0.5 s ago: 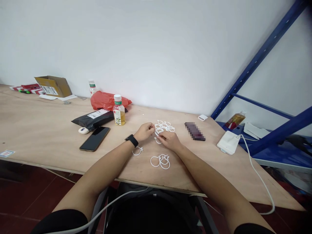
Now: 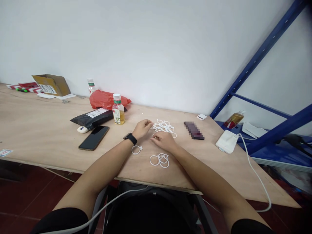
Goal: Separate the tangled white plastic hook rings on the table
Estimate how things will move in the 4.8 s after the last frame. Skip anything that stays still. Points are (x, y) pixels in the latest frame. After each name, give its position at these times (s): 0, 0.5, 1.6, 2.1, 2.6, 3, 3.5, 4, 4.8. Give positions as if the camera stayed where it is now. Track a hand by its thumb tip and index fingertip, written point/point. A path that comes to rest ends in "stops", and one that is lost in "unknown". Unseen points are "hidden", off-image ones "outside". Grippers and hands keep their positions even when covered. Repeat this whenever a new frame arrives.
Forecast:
white plastic hook ring: (136, 150) (144, 140) hidden hidden hidden hidden hidden hidden hidden
small cluster of white hook rings: (164, 161) (164, 161) (164, 161) (163, 158) (161, 135) (158, 134) (159, 134) (159, 135) hidden
white plastic hook ring: hidden hidden hidden hidden (155, 149) (149, 150) (149, 150) (149, 150) (151, 138)
left hand: (152, 123)/(152, 124) (154, 125)/(154, 127) (156, 129)/(155, 123) (157, 133)/(157, 129) (161, 136)/(161, 136) (156, 128)/(153, 134) (156, 129)/(153, 134) (157, 130)/(154, 137) (153, 135)/(154, 136)
right hand: (152, 138)/(152, 137) (148, 142)/(147, 141) (161, 127)/(161, 125) (165, 159)/(160, 154) (159, 136)/(163, 138) (160, 135)/(160, 130) (162, 131)/(160, 130) (162, 132)/(159, 132) (158, 135)/(156, 134)

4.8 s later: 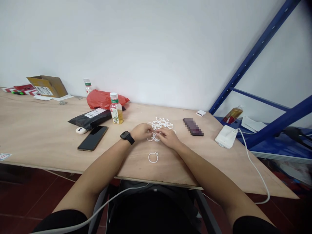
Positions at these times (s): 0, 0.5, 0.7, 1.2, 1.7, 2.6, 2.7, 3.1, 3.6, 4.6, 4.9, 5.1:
pile of white plastic hook rings: (161, 124) (161, 124) (161, 124) (161, 124) (161, 124) (161, 124) (161, 124) (161, 124) (161, 124) (155, 125) (155, 120) (156, 117)
white plastic hook ring: (153, 157) (153, 157) (153, 157) (153, 157) (153, 157) (158, 132) (158, 132) (158, 132) (158, 132) hidden hidden hidden
left hand: (152, 134)/(153, 134) (157, 130)/(157, 131) (157, 130)/(158, 131) (157, 130)/(158, 131) (154, 128)/(154, 127) (158, 130)/(158, 131) unknown
right hand: (157, 133)/(155, 132) (158, 130)/(156, 128) (160, 130)/(157, 129) (160, 130)/(157, 129) (153, 158)/(151, 152) (158, 130)/(157, 127) (158, 130)/(156, 127) (159, 131)/(157, 129) (159, 130)/(159, 130) (156, 128)/(158, 119) (156, 123)/(158, 116) (156, 121)/(158, 115)

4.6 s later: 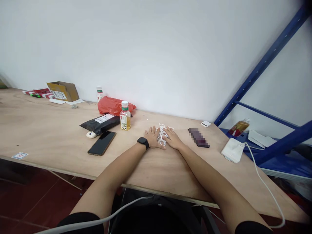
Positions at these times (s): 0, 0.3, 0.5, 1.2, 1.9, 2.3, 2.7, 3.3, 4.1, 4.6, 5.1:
pile of white plastic hook rings: (162, 135) (162, 129) stops
white plastic hook ring: hidden hidden hidden hidden hidden (163, 141) (164, 141) (161, 145) (157, 151) stops
white plastic hook ring: hidden hidden hidden hidden hidden hidden hidden (172, 140) (167, 143) (163, 144) (163, 143)
left hand: (165, 148)/(160, 128) (166, 141)/(161, 125) (165, 138)/(161, 123) (162, 133)/(156, 122) (165, 139)/(164, 135) (162, 136)/(165, 134) (163, 139)/(166, 139) (160, 141)/(162, 141) (164, 141)/(165, 140) (162, 141)/(164, 142) (161, 140)/(164, 142)
right hand: (162, 137)/(163, 128) (162, 132)/(164, 125) (162, 130)/(163, 123) (169, 133)/(166, 130) (170, 138)/(169, 138) (165, 142)/(164, 141) (166, 141)/(164, 141) (171, 138)/(170, 136) (168, 140)/(167, 140) (165, 142)/(162, 142) (164, 142)/(162, 142)

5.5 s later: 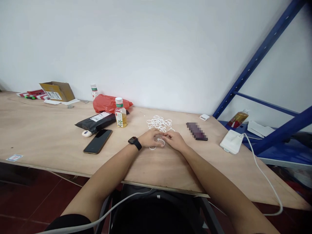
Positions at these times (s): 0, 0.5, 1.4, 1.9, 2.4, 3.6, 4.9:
white plastic hook ring: (171, 131) (172, 132) (159, 136) (153, 137) hidden hidden hidden
white plastic hook ring: hidden hidden hidden hidden (165, 134) (153, 134) (156, 136)
left hand: (163, 146)/(165, 133) (155, 145)/(152, 143) (156, 131)/(160, 131) (154, 131)/(157, 133) (155, 137)/(153, 137) (152, 129)/(156, 131) (154, 131)/(158, 130)
right hand: (163, 137)/(163, 137) (172, 133)/(172, 134) (161, 139)/(158, 141) (157, 140)/(152, 140) (165, 135)/(164, 134) (158, 135)/(156, 133) (158, 139)/(154, 139)

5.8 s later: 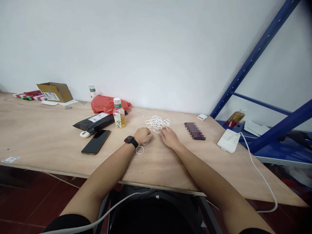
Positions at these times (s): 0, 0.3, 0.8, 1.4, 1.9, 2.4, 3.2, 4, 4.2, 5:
white plastic hook ring: (158, 131) (158, 134) (158, 134) (152, 136) (152, 140) (151, 140) hidden hidden hidden hidden
white plastic hook ring: hidden hidden hidden hidden hidden (163, 129) (158, 136) (157, 137) (158, 137) (161, 135)
left hand: (151, 134)/(150, 138) (151, 133)/(154, 131) (156, 132)/(158, 129) (151, 130)/(155, 133) (152, 135)/(153, 138) (151, 136)/(151, 136) (159, 132)/(157, 135) (159, 133)/(155, 137) (159, 134)/(156, 138) (149, 135)/(149, 135)
right hand: (161, 134)/(158, 130) (160, 135)/(159, 137) (160, 131)/(161, 133) (155, 135)/(156, 136) (163, 131)/(161, 128) (164, 129)/(162, 130) (159, 132)/(157, 131) (159, 133)/(156, 131) (160, 134)/(157, 133) (163, 133)/(158, 129)

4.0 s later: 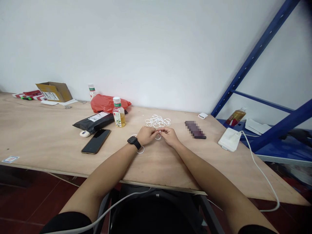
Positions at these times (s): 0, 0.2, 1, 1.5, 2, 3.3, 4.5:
left hand: (159, 132)/(156, 136) (160, 133)/(156, 137) (149, 134)/(150, 134) (150, 132)/(150, 131) (147, 131)/(149, 129) (157, 131)/(161, 131) (156, 134)/(161, 133)

